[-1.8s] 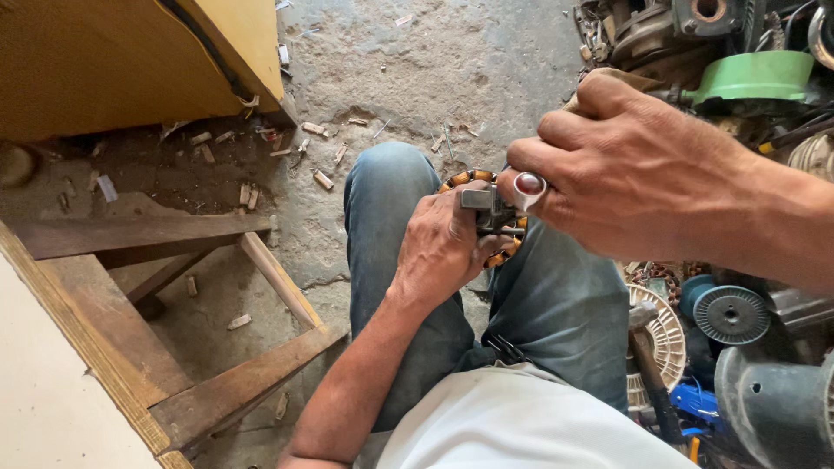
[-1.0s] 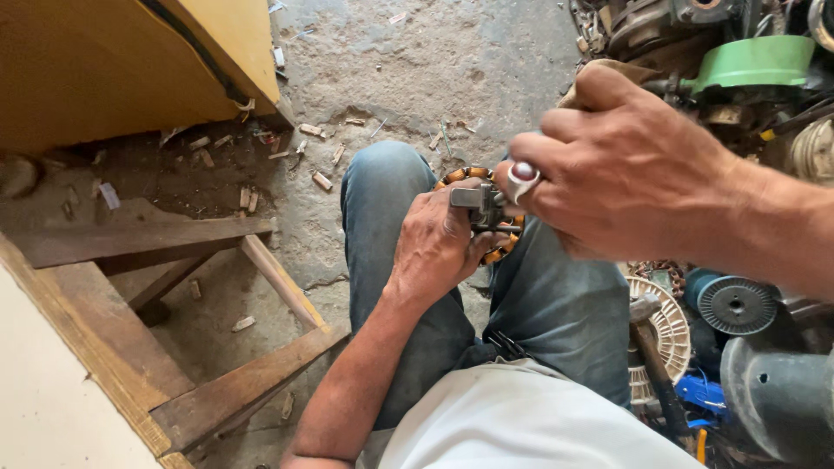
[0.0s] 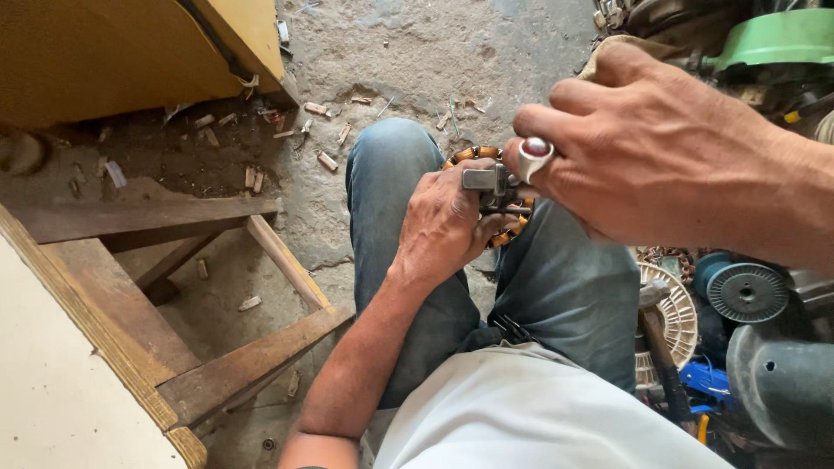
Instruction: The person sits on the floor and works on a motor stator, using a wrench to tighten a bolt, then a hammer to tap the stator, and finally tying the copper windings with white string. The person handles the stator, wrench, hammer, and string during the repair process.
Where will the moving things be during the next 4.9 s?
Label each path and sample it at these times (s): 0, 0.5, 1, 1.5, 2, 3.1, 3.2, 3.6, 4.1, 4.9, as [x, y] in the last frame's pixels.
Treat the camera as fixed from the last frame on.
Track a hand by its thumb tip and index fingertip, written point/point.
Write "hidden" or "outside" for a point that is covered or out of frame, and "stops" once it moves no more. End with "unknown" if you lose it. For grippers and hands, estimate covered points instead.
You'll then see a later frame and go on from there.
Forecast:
right hand: [543, 181]/[538, 149] [520, 168]/[522, 136] [549, 193]/[607, 171] [520, 178]/[545, 137] [522, 186]/[561, 154] [532, 186]/[530, 159] [524, 177]/[545, 157] [511, 195]/[574, 182] [535, 213]/[617, 183] [530, 182]/[539, 160]

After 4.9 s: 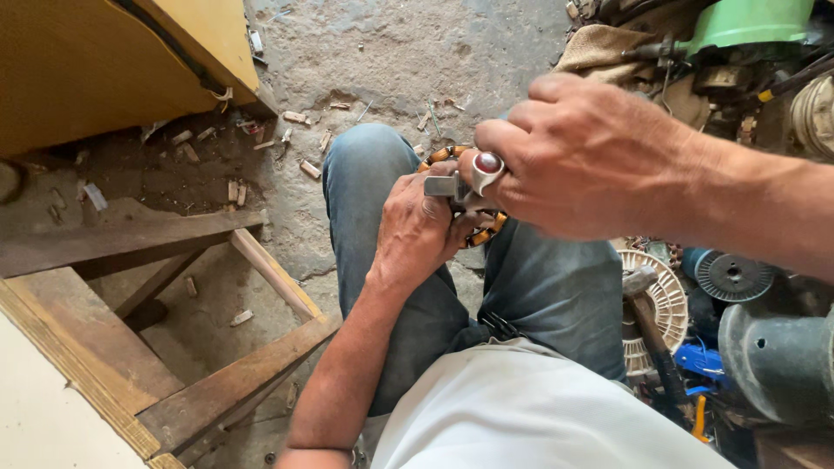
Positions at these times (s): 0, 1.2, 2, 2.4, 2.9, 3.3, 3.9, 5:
right hand: [494, 180]/[501, 157] [489, 207]/[569, 167] [485, 174]/[498, 134] [484, 172]/[511, 143] [476, 183]/[470, 153] [500, 175]/[545, 162] [493, 174]/[525, 154] [473, 202]/[520, 157]

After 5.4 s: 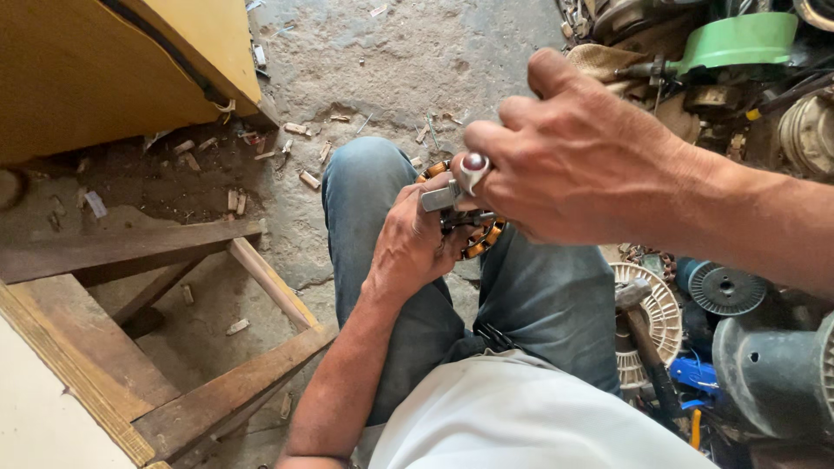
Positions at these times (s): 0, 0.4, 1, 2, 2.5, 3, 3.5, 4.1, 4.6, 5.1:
round motor stator with copper windings: [464, 214] [470, 232] [469, 230] [468, 185] [456, 192] [462, 222] [454, 243] [453, 244] [445, 257] [449, 248]
metal bearing puller: [453, 198] [448, 207] [451, 205] [453, 198] [469, 195] [466, 193] [460, 202] [461, 181] [459, 195] [461, 181]
long green-handled screwdriver: hidden hidden hidden [546, 175] [581, 168] [617, 179] [721, 211] [477, 396] [533, 360] [439, 340]
left hand: [463, 228]/[454, 179] [464, 230]/[457, 186] [467, 228]/[456, 179] [483, 204]/[450, 173] [498, 228]/[484, 159] [495, 198]/[478, 167] [489, 208]/[469, 174] [494, 203]/[451, 167] [493, 217]/[462, 179] [501, 203]/[440, 159]
right hand: [476, 187]/[505, 160] [470, 184]/[498, 165] [477, 199]/[513, 175] [554, 159]/[557, 147] [590, 143]/[584, 139] unknown

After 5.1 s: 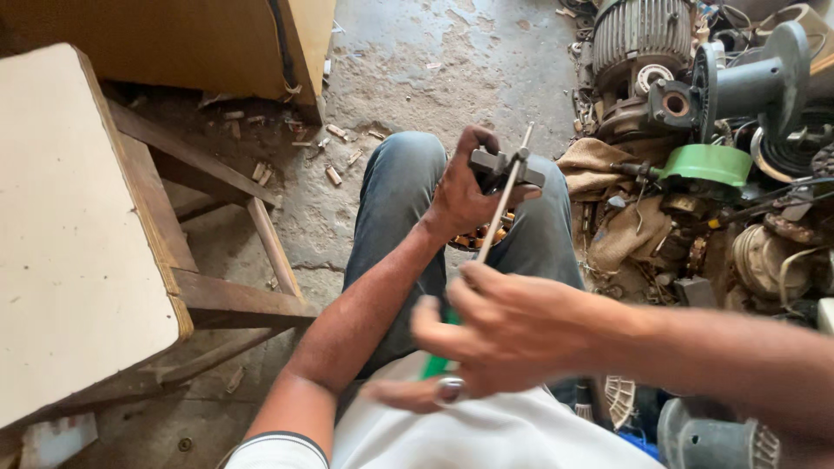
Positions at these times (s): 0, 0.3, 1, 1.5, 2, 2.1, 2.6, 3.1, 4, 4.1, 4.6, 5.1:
round motor stator with copper windings: [480, 224] [491, 209] [497, 229] [492, 214] [500, 189] [506, 187] [504, 190] [485, 180] [490, 178] [494, 177] [491, 204] [483, 221]
metal bearing puller: [507, 169] [492, 162] [499, 176] [504, 188] [514, 208] [508, 201] [501, 221] [508, 228] [504, 203] [511, 196] stops
long green-handled screwdriver: [481, 258] [434, 219] [418, 151] [408, 107] [407, 125] [402, 110] [420, 107] [419, 112] [594, 133] [610, 159] [589, 280] [573, 303]
left hand: [534, 195]/[495, 148] [527, 197]/[488, 154] [525, 198]/[484, 158] [541, 219]/[488, 162] [557, 246]/[498, 177] [551, 245]/[492, 175] [522, 267]/[489, 191] [530, 267]/[492, 188] [539, 249]/[496, 170] [542, 244]/[498, 169] [548, 239]/[502, 169] [547, 235]/[500, 174]
right hand: [447, 357]/[384, 382] [366, 345]/[377, 320] [290, 129]/[288, 139] [311, 72]/[349, 65] [389, 100]/[408, 82] [383, 84]/[405, 77] [444, 127]/[414, 77] [463, 139]/[433, 90] [596, 132]/[631, 108] [611, 154]/[646, 135] [594, 314]/[619, 289] [550, 439]/[563, 389]

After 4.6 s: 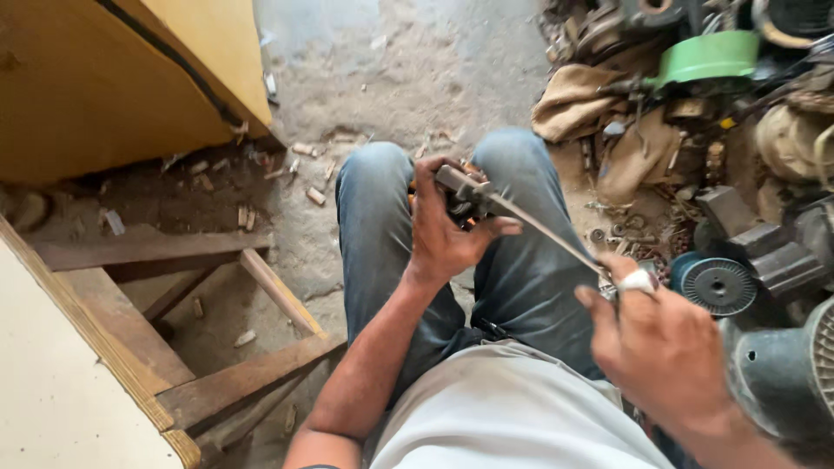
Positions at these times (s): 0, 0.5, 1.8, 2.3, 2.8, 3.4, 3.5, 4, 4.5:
round motor stator with copper windings: [451, 206] [448, 224] [446, 199] [457, 183] [450, 181] [443, 192] [444, 204] [439, 233] [436, 203]
metal bearing puller: [472, 194] [468, 191] [486, 200] [481, 206] [478, 192] [466, 176] [465, 183] [464, 188] [466, 203]
long green-handled screwdriver: [573, 253] [552, 297] [438, 91] [443, 94] [473, 108] [574, 225] [561, 257] [459, 335] [482, 315]
left hand: [517, 229]/[454, 165] [515, 224]/[452, 171] [530, 233]/[472, 171] [520, 242]/[477, 185] [528, 221]/[467, 169] [524, 192]/[450, 161] [520, 189]/[448, 160] [521, 201]/[442, 177] [524, 202]/[462, 166]
right hand: [585, 288]/[606, 255] [560, 436]/[558, 391] [362, 14]/[355, 12] [454, 86]/[409, 31] [463, 61]/[456, 9] [595, 291]/[625, 231] [570, 347]/[592, 266] outside [240, 24]/[260, 45]

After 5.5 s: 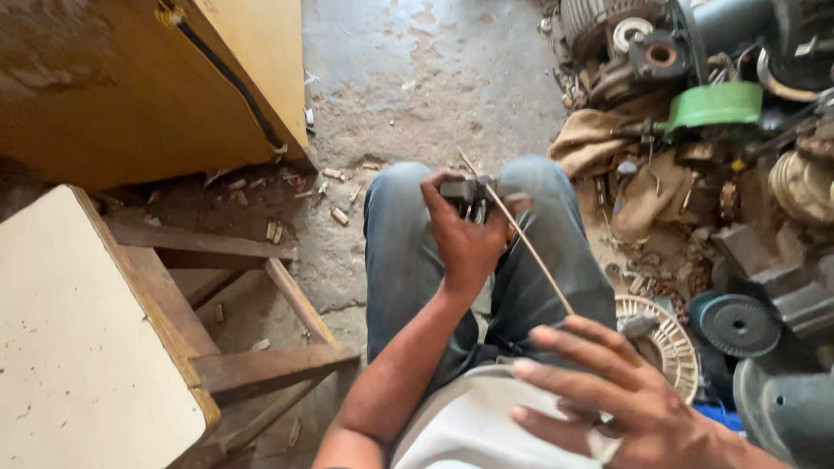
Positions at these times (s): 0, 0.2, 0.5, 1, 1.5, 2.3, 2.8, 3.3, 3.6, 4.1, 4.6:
round motor stator with copper windings: [477, 229] [471, 226] [465, 222] [453, 215] [452, 209] [451, 199] [481, 194] [478, 218] [463, 231] [464, 239] [460, 237]
metal bearing puller: [474, 193] [479, 193] [488, 193] [496, 206] [483, 185] [486, 209] [478, 197] [472, 200] [489, 237] [504, 215] [487, 247]
long green-handled screwdriver: [547, 278] [483, 296] [389, 235] [453, 252] [548, 276] [500, 101] [581, 263] [379, 263] [450, 129] [588, 297] hidden
left hand: [528, 198]/[462, 180] [527, 200]/[458, 181] [532, 210]/[465, 181] [533, 220]/[470, 187] [532, 190]/[462, 173] [529, 230]/[470, 189] [526, 219]/[465, 179] [503, 217]/[459, 188] [517, 256]/[470, 222] [546, 226]/[484, 200] [547, 246]/[488, 211]
right hand: [545, 425]/[520, 406] outside/[371, 440] [237, 289]/[251, 271] unknown

